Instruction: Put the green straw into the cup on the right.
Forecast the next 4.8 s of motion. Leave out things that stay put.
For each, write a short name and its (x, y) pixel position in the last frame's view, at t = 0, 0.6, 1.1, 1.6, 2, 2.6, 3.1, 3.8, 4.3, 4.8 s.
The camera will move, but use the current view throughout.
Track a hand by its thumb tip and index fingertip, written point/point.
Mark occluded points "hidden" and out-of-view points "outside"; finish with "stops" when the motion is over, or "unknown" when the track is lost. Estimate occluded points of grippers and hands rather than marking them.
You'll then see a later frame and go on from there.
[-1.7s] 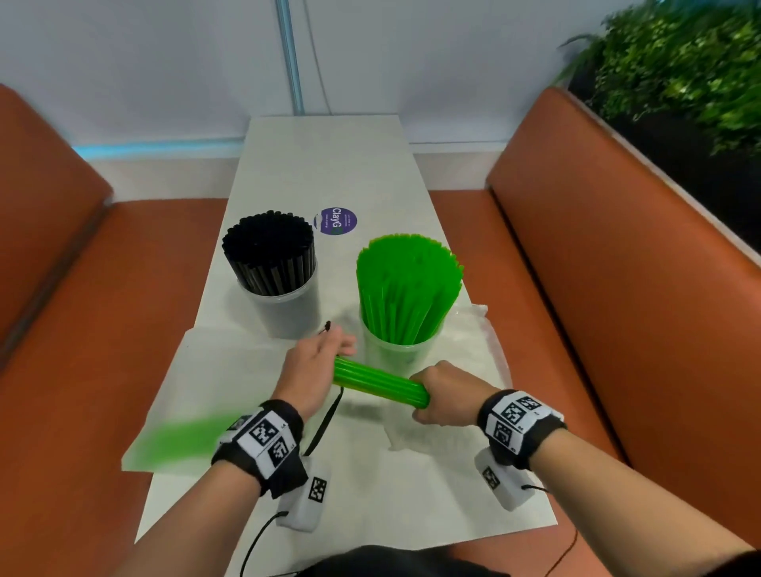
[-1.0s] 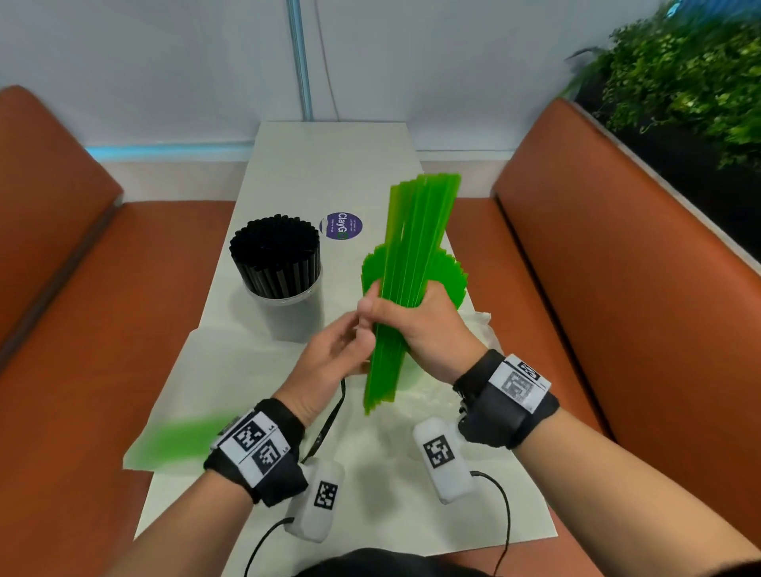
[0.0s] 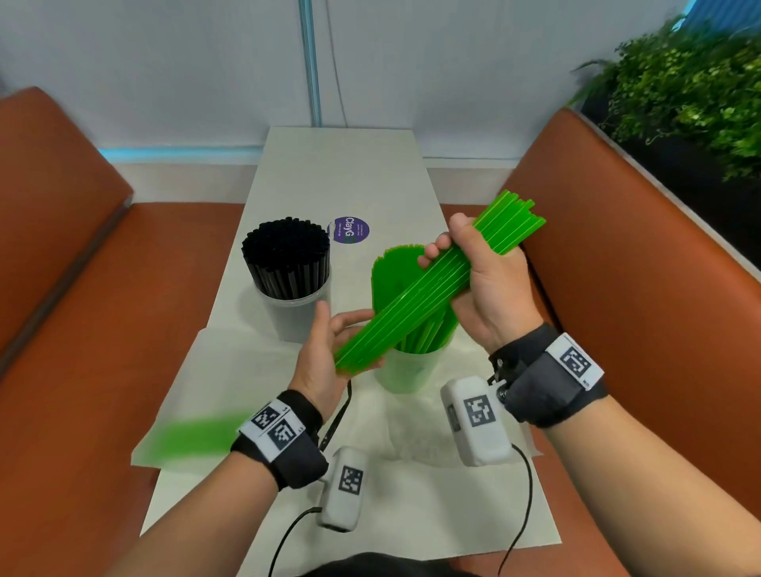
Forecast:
bundle of green straws: (435, 288) (469, 274) (431, 311) hidden hidden hidden hidden hidden hidden hidden
bundle of green straws: (204, 435) (204, 435) (204, 435) (204, 435) (204, 435) (204, 435) (204, 435) (213, 409) (382, 404) (405, 390)
frosted bag with black zipper: (238, 393) (238, 393) (238, 393) (238, 393) (238, 393) (238, 393) (224, 401) (225, 402) (230, 394) (241, 397)
left hand: (325, 304)/(372, 318) (374, 377)/(394, 339) (375, 380)/(394, 340) (378, 380)/(394, 338) (380, 377)/(395, 337) (307, 387)/(304, 357) (304, 386)/(305, 352) (289, 398)/(305, 381) (300, 389)/(314, 372) (329, 329)/(348, 333)
right hand: (447, 221)/(447, 226) (459, 219)/(463, 234) (406, 299)/(435, 260) (391, 299)/(397, 260) (376, 310)/(380, 262) (335, 367)/(318, 372) (294, 444)/(293, 426) (314, 425)/(318, 426) (399, 428)/(419, 422) (429, 425)/(449, 426)

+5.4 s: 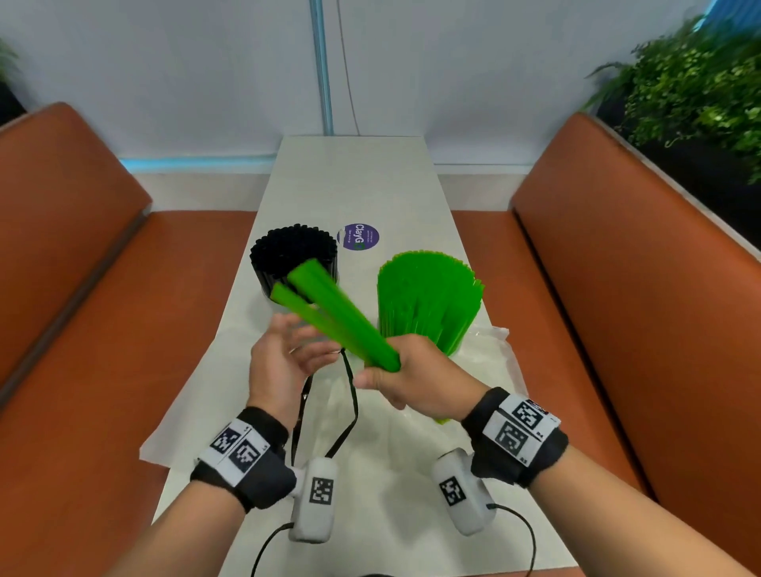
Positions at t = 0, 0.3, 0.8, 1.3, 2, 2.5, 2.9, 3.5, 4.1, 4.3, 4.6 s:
bundle of green straws: (359, 334) (420, 252) (422, 281) (470, 280) (444, 315) hidden hidden hidden hidden hidden hidden
clear cup of green straws: (426, 312) (426, 312) (426, 312) (426, 312) (426, 312) (426, 312) (426, 312) (426, 312) (414, 326) (411, 319) (401, 307)
clear plastic bag: (458, 422) (458, 422) (458, 422) (458, 422) (458, 422) (458, 422) (458, 422) (458, 422) (457, 421) (458, 412) (454, 398)
left hand: (288, 314)/(313, 313) (402, 385)/(405, 362) (381, 365)/(390, 377) (401, 387)/(404, 348) (384, 389)/(403, 347) (386, 394)/(404, 349) (387, 394)/(401, 347) (386, 393)/(403, 348) (405, 426)/(421, 404) (402, 465)/(419, 444) (394, 463)/(414, 446)
right hand: (354, 376)/(375, 382) (369, 279)/(373, 298) (410, 264)/(409, 250) (456, 264)/(455, 256) (424, 316)/(425, 292) (422, 277)/(411, 244) (392, 315)/(404, 261) (382, 306)/(386, 265) (403, 328)/(398, 262) (406, 314)/(399, 254) (396, 296)/(387, 242)

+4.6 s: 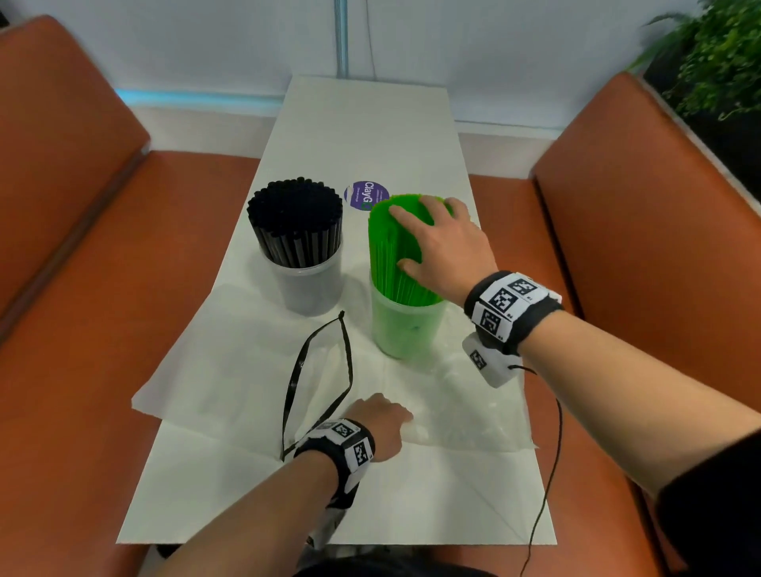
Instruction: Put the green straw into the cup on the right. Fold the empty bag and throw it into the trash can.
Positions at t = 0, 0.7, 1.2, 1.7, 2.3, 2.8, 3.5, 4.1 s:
clear cup of green straws: (408, 278) (421, 256) (385, 222) (423, 213) stops
frosted bag with black zipper: (246, 366) (246, 366) (246, 366) (240, 355) (296, 370) (382, 356) (467, 227) (437, 308)
clear plastic bag: (458, 387) (444, 356) (419, 344) stops
left hand: (386, 433)/(407, 418) (387, 422)/(409, 414) (389, 422)/(410, 412) (329, 339)/(327, 306) (298, 315)/(319, 323) (335, 267)/(336, 228) (364, 240)/(368, 251) (349, 153)/(336, 124)
right hand: (403, 265)/(399, 205) (434, 242)/(459, 189) (390, 211)/(406, 163) (388, 248)/(380, 241) (349, 333)/(341, 319) (377, 242)/(392, 242) (530, 178)/(540, 194) (525, 264)/(516, 263)

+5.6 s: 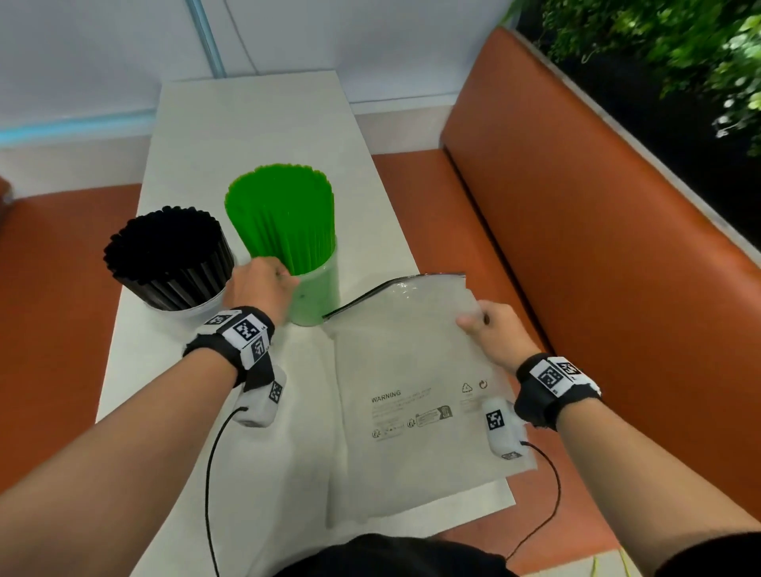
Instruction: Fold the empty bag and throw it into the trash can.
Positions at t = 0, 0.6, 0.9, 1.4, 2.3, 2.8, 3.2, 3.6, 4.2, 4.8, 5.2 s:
frosted bag with black zipper: (416, 393) (416, 292) (405, 331) (360, 298) (271, 223) (244, 251) (176, 220) (181, 225) (199, 234) (219, 259) (167, 258)
left hand: (289, 275)/(290, 283) (309, 293)/(319, 311) (310, 243)/(334, 245) (222, 212)/(302, 251) (165, 258)/(135, 186) (118, 240)/(104, 237) (114, 226)/(112, 218) (89, 240)/(167, 228) (157, 242)/(98, 141) (151, 246)/(155, 241) (187, 265)/(167, 265)
right hand: (457, 317)/(459, 325) (550, 187)/(515, 178) (521, 216)/(493, 213) (484, 211)/(471, 211) (381, 152)/(352, 82) (323, 101)/(314, 100) (116, 121)/outside (228, 124)/(259, 108) (211, 141)/(274, 89) (271, 213)/(228, 203) (164, 210)/(121, 161)

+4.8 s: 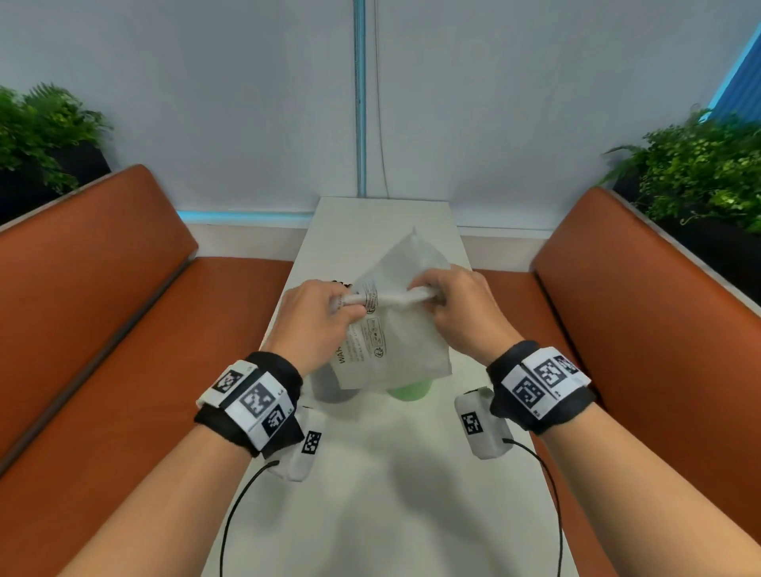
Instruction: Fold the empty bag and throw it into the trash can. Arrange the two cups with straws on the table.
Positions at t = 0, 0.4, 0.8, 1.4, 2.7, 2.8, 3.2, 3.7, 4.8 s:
frosted bag with black zipper: (395, 321) (377, 312) (392, 318) (388, 324) (321, 337) (311, 340) (203, 423) outside hidden
left hand: (362, 304)/(364, 302) (380, 320)/(370, 317) (386, 320)/(382, 284) (378, 325)/(368, 273) (296, 290)/(309, 298) (291, 319)/(285, 303) (181, 440)/(190, 420) outside (98, 537)/(100, 523)
right hand: (434, 298)/(408, 286) (394, 284)/(375, 254) (411, 262)/(435, 232) (396, 306)/(425, 235) (325, 285)/(318, 302) (314, 292)/(313, 309) (224, 423)/(226, 389) (148, 523)/(146, 508) (165, 431)/(152, 426)

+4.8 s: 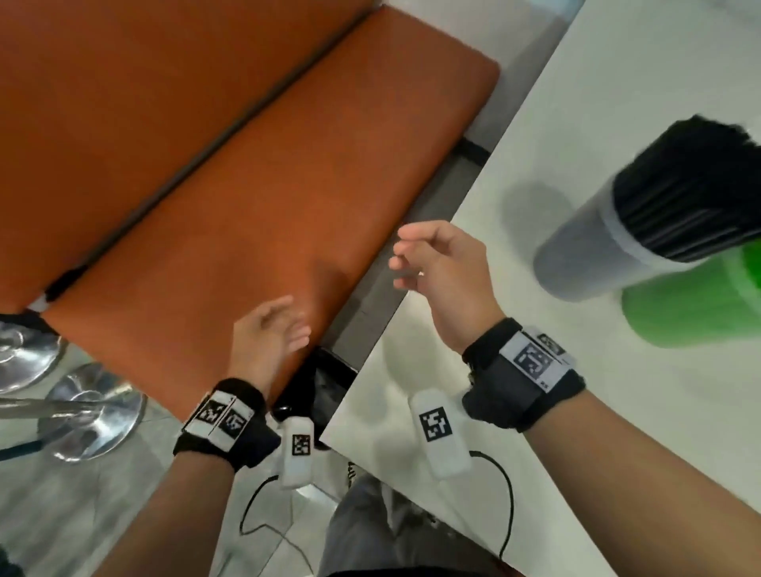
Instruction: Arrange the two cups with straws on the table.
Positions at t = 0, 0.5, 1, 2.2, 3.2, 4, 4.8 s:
clear cup of green straws: (699, 303) (699, 303) (696, 277) outside outside outside outside
clear cup of black straws: (648, 214) (648, 214) (633, 227) (713, 224) (679, 216) outside (711, 164)
left hand: (291, 315)/(293, 302) (760, 193)/outside outside/(757, 150) outside (685, 240)/(667, 181) outside (712, 178)/outside
right hand: (406, 252)/(397, 239) outside outside outside (667, 151)/(632, 134) outside outside

